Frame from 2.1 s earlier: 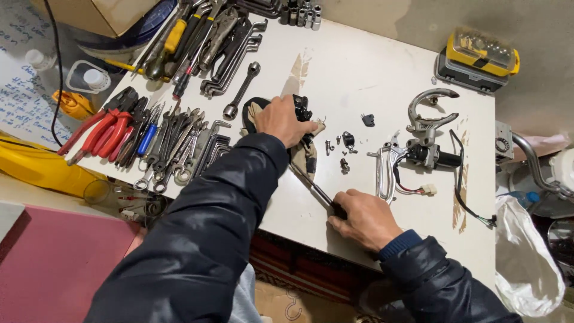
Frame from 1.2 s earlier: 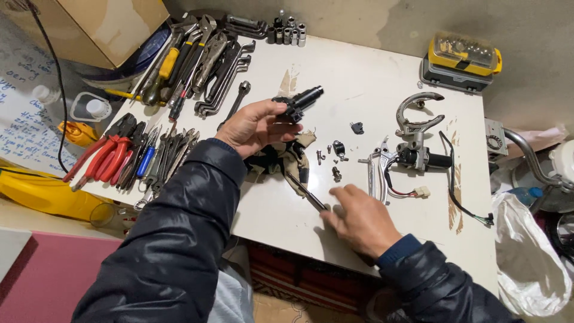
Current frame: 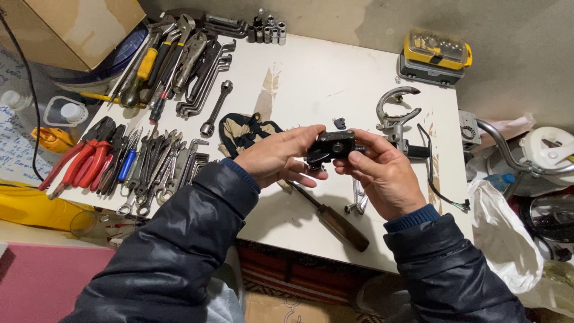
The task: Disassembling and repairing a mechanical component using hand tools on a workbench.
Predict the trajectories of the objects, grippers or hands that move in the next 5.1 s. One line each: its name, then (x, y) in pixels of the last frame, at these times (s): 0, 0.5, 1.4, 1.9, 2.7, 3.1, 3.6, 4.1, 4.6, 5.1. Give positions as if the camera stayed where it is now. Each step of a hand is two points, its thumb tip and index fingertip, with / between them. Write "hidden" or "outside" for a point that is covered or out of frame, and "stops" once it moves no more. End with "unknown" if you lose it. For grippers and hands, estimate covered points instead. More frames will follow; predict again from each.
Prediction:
black brake master cylinder: (331, 147) (330, 148) (318, 173) (312, 174) (250, 141) (240, 139) (249, 140) (248, 139) (249, 136) (256, 141)
wooden-handled screwdriver: (320, 207) (320, 207) (320, 207) (320, 207) (323, 206) (335, 177) (321, 184) (321, 184) (322, 187) (330, 194)
left hand: (316, 128)/(327, 132) (318, 143)/(322, 135) (328, 152)/(335, 168) (323, 156)/(328, 167) (255, 118)/(268, 127) (245, 113)/(255, 124) (259, 121)/(265, 127) (262, 124)/(265, 129) (261, 123)/(267, 123) (268, 124)/(255, 139)
right hand: (351, 153)/(351, 132) (355, 146)/(350, 132) (341, 160)/(334, 150) (332, 164)/(328, 151) (337, 226)/(348, 214) (355, 204)/(349, 183) (340, 208)/(334, 191) (340, 208)/(332, 194) (347, 206)/(335, 209) (342, 218)/(342, 192)

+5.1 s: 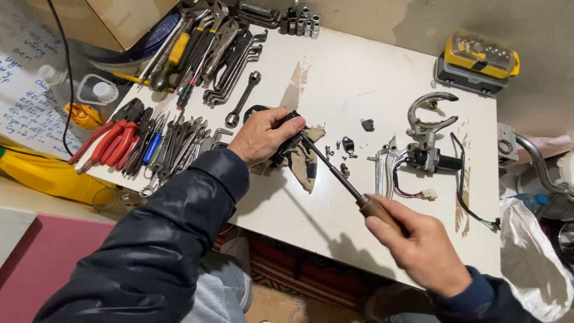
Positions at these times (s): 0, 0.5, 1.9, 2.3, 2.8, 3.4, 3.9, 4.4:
wooden-handled screwdriver: (361, 200) (363, 191) (353, 205) (356, 199) (356, 180) stops
left hand: (302, 121)/(286, 135) (297, 110)/(291, 130) (304, 111)/(300, 125) (300, 112)/(295, 129) (289, 107)/(287, 127) (288, 108)/(287, 127) (295, 107)/(292, 124) (290, 108)/(286, 121)
right hand: (371, 225)/(371, 197) (376, 218)/(374, 189) (364, 231)/(362, 200) (366, 230)/(376, 187) (387, 202)/(397, 186) (405, 185)/(407, 171) (405, 173)/(405, 169) (402, 180)/(400, 181)

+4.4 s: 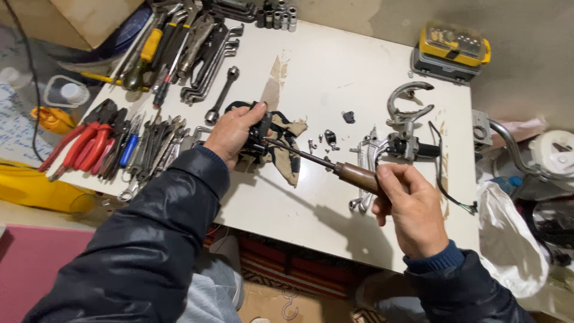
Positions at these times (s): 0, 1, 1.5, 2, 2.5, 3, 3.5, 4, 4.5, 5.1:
wooden-handled screwdriver: (337, 168) (335, 166) (336, 169) (334, 173) (335, 176) (328, 184) (328, 186) (328, 187) (328, 186) (327, 191)
right hand: (380, 169)/(379, 171) (369, 190)/(380, 166) (369, 191)/(376, 168) (370, 180)/(364, 179) (376, 173)/(363, 181) (358, 187)/(341, 195) (356, 196)/(340, 189) (349, 202)/(345, 185) (348, 205)/(346, 189) (354, 198)/(334, 195)

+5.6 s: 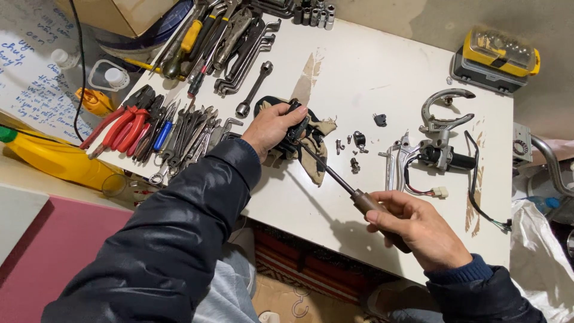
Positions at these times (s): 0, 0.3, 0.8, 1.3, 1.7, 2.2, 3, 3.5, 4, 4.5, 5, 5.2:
wooden-handled screwdriver: (355, 195) (357, 193) (358, 197) (358, 195) (362, 192) (363, 191) (377, 179) (376, 180) (375, 184) (380, 179) (381, 171) (380, 175)
left hand: (306, 107)/(304, 118) (306, 106)/(302, 120) (308, 108)/(305, 121) (309, 113)/(302, 129) (308, 108)/(304, 121) (308, 113)/(308, 120) (311, 109)/(311, 126) (314, 113)/(310, 128) (316, 116)/(315, 123) (322, 129)/(296, 110) stops
right hand: (368, 216)/(363, 200) (370, 212)/(364, 197) (369, 221)/(365, 205) (380, 207)/(366, 204) (389, 195)/(369, 202) (391, 187)/(374, 206) (391, 198)/(391, 183) (390, 199)/(389, 182) (389, 205)/(392, 184) (421, 184)/(411, 184) (413, 190)/(417, 178) (419, 179)/(406, 184)

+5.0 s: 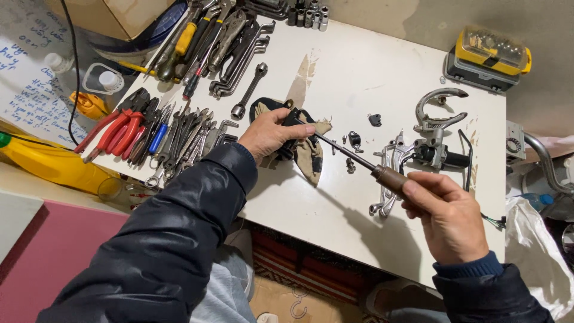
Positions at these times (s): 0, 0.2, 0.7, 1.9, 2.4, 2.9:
right hand: (408, 189)/(412, 177) (414, 178)/(401, 183) (423, 170)/(400, 179) (408, 191)/(424, 164) (412, 182)/(411, 174) (424, 174)/(411, 172)

